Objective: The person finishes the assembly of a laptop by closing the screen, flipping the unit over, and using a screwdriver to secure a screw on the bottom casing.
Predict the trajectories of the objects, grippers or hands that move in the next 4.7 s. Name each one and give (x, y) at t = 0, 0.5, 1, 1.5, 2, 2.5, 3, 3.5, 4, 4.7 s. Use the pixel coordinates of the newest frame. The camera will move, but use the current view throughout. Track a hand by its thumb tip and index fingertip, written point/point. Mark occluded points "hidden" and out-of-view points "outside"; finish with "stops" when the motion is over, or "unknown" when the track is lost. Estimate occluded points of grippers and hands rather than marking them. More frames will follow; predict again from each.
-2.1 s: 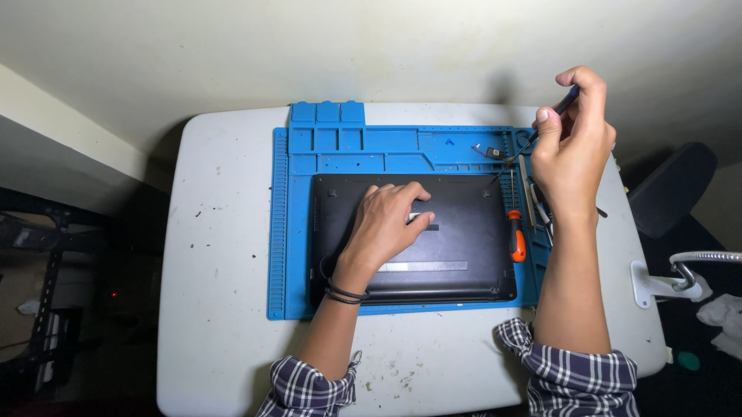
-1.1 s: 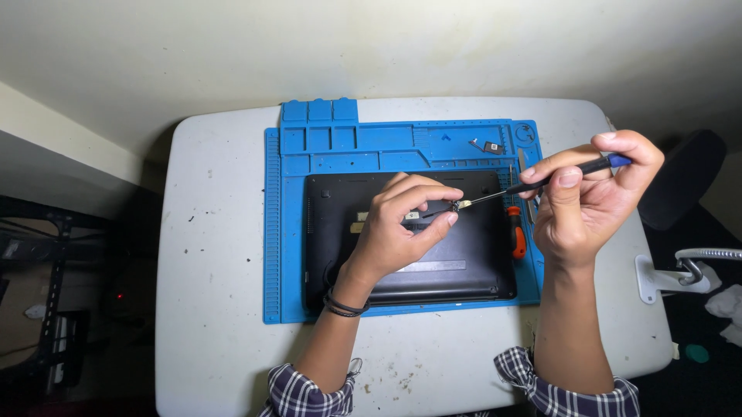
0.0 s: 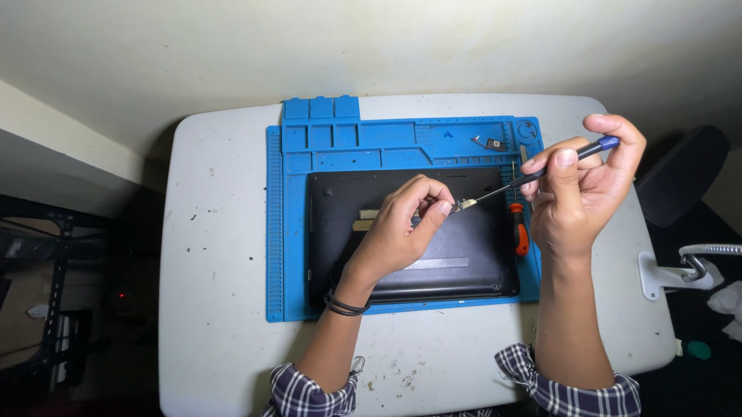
black precision screwdriver with blue cap: (534, 176) (567, 178) (572, 178) (579, 179) (576, 177) (575, 179) (591, 246) (576, 250) (577, 255) (570, 253)
tiny screw: hidden (443, 192) (452, 197) (461, 205) (456, 205) (455, 207) (502, 270) (495, 283) (504, 288) (501, 292)
left hand: (445, 203)/(446, 214) (436, 195)/(437, 201) (443, 201)/(446, 207) (453, 207)/(452, 213) (446, 207)/(448, 212) (449, 210)/(449, 208) (458, 233)/(470, 226) (481, 279)/(488, 261) (501, 295)/(497, 291) (493, 293)/(494, 287)
right hand: (564, 146)/(591, 129) (632, 153)/(673, 144) (632, 148)/(673, 139) (642, 142)/(683, 132) (628, 146)/(678, 127) (635, 155)/(681, 127) (636, 222)/(674, 203) (603, 232)/(632, 212) (603, 231)/(629, 214) (586, 227)/(605, 209)

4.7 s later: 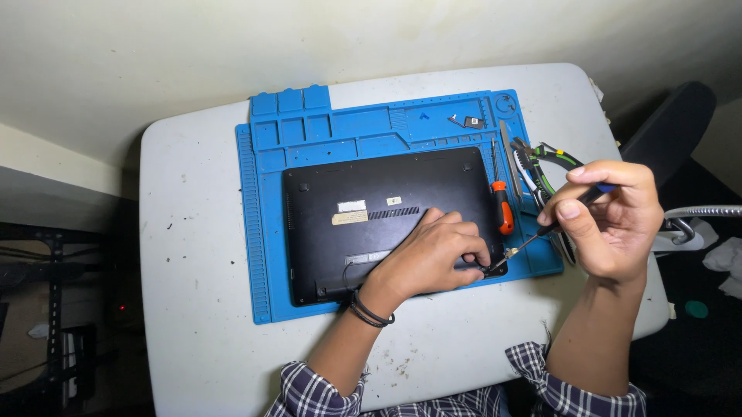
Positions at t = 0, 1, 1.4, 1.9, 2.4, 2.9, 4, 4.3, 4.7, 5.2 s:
black precision screwdriver with blue cap: (550, 228) (543, 228) (542, 232) (536, 237) (534, 243) (531, 246) stops
left hand: (480, 275)/(481, 268) (480, 264)/(482, 269) (483, 268)/(480, 272) (480, 263)/(486, 264) (479, 264)/(481, 271) (477, 263)/(484, 273) (482, 263)/(486, 268) (482, 262)/(486, 266) (474, 264)/(488, 269) (472, 261)/(480, 270)
right hand: (564, 200)/(582, 180) (558, 202)/(576, 182) (560, 205)/(579, 187) (544, 222)/(556, 205) (549, 229)/(560, 211) (541, 234)/(551, 217) (535, 225)/(548, 208) (534, 226)/(545, 209) (533, 233)/(546, 216) (522, 242)/(540, 214)

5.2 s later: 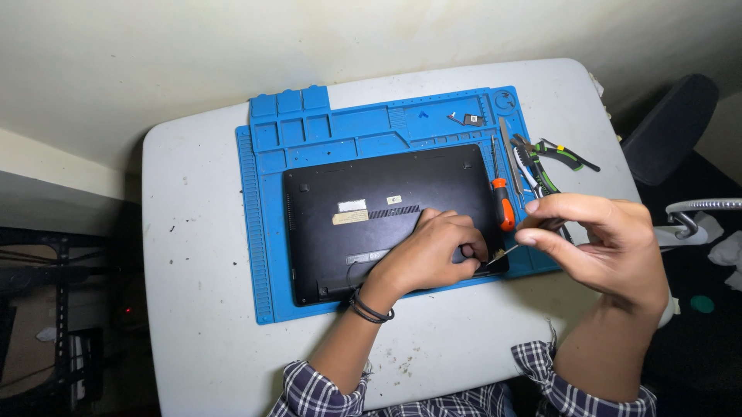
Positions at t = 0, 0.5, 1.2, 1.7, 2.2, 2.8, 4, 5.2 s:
black precision screwdriver with blue cap: (527, 239) (527, 243) (525, 235) (529, 228) (520, 229) (527, 231) (516, 223) (487, 181)
left hand: (473, 259)/(481, 268) (491, 254)/(503, 253) (518, 232)/(537, 229) (513, 235)/(536, 207) (525, 244)/(523, 224) (518, 237)/(528, 226) (519, 237)/(515, 223) (429, 238)/(430, 232)
right hand: (522, 238)/(540, 210) (535, 244)/(543, 227) (517, 219)/(535, 213) (548, 221)/(525, 186) (518, 207)/(536, 211) (546, 218)/(537, 197) (521, 211)/(531, 196) (520, 141)/(543, 124)

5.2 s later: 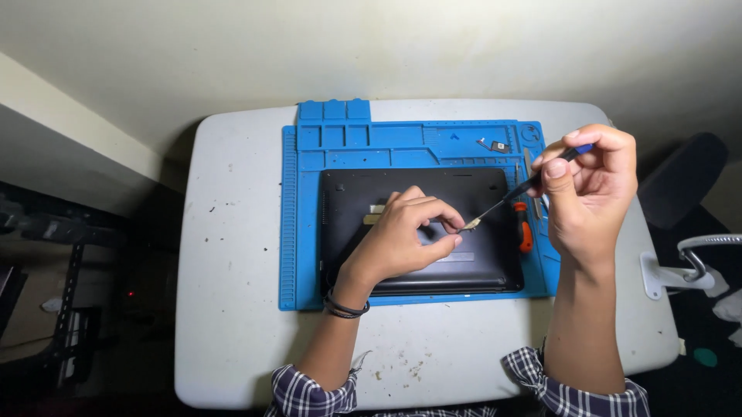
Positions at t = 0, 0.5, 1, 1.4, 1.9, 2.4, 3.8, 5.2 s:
black precision screwdriver with blue cap: (519, 190) (485, 179) (507, 170) (511, 170) (507, 177) (402, 247) (375, 249) (351, 263)
tiny screw: hidden hidden (407, 209) (404, 204) (405, 217) (344, 276) (321, 293) (317, 297)
left hand: (456, 240)/(459, 234) (432, 222)/(422, 228) (401, 210)/(396, 220) (399, 207)/(391, 216) (402, 223)/(395, 226) (343, 195)/(363, 196) (349, 206)/(367, 220) (346, 208)/(366, 224)
right hand: (553, 156)/(575, 144) (507, 145)/(528, 136) (566, 133)/(587, 130) (577, 136)/(597, 134) (569, 142)/(594, 141) (431, 236)/(455, 221) (396, 223)/(404, 211) (363, 244)/(360, 235)

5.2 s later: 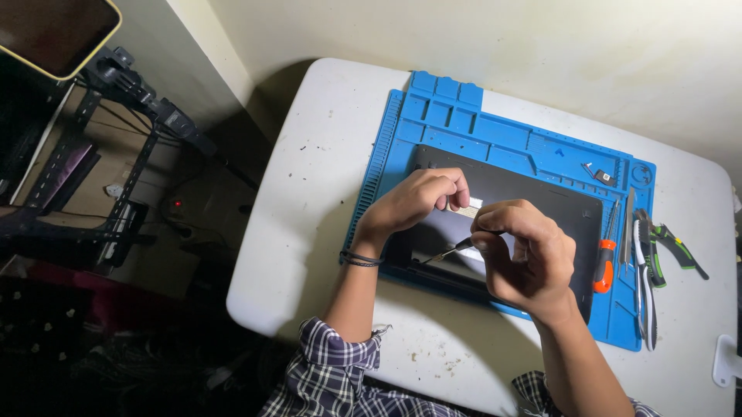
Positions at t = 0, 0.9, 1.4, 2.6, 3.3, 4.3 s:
black precision screwdriver with blue cap: (465, 243) (565, 211) (579, 212) (485, 239) (481, 228) (471, 232)
tiny screw: (419, 264) (452, 234) (459, 226) (422, 263) (414, 265) (431, 264)
left hand: (453, 189)/(463, 212) (451, 241)/(467, 252) (461, 236)/(472, 241) (440, 209)/(465, 209) (435, 209)/(456, 220) (450, 179)/(471, 183)
right hand: (481, 229)/(489, 219) (634, 184)/(664, 181) (655, 197)/(690, 193) (513, 217)/(530, 206) (516, 205)/(525, 191) (481, 226)/(468, 196)

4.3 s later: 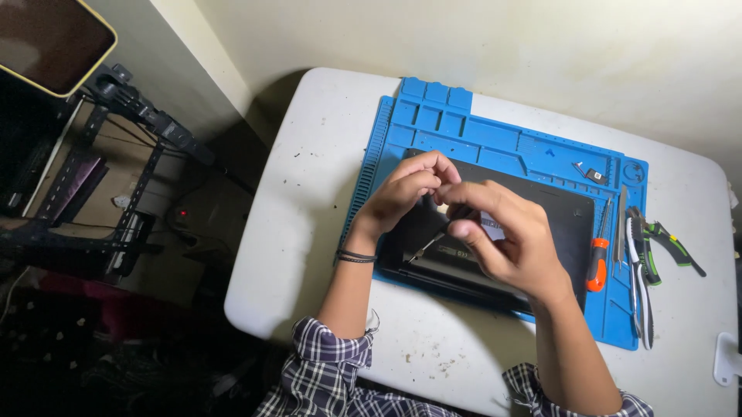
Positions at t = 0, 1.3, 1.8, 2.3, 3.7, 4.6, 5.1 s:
black precision screwdriver with blue cap: (448, 229) (452, 219) (447, 232) (459, 224) (447, 240) (444, 238) (547, 190)
left hand: (436, 180)/(456, 184) (437, 171)/(450, 182) (439, 171)/(459, 182) (438, 172)/(456, 181) (439, 174)/(459, 181) (435, 173)/(456, 180) (456, 185)/(477, 196)
right hand: (456, 223)/(444, 195) (458, 207)/(440, 183) (442, 220)/(449, 202) (465, 209)/(449, 192) (439, 237)/(436, 228) (445, 233)/(438, 212) (583, 170)/(606, 170)

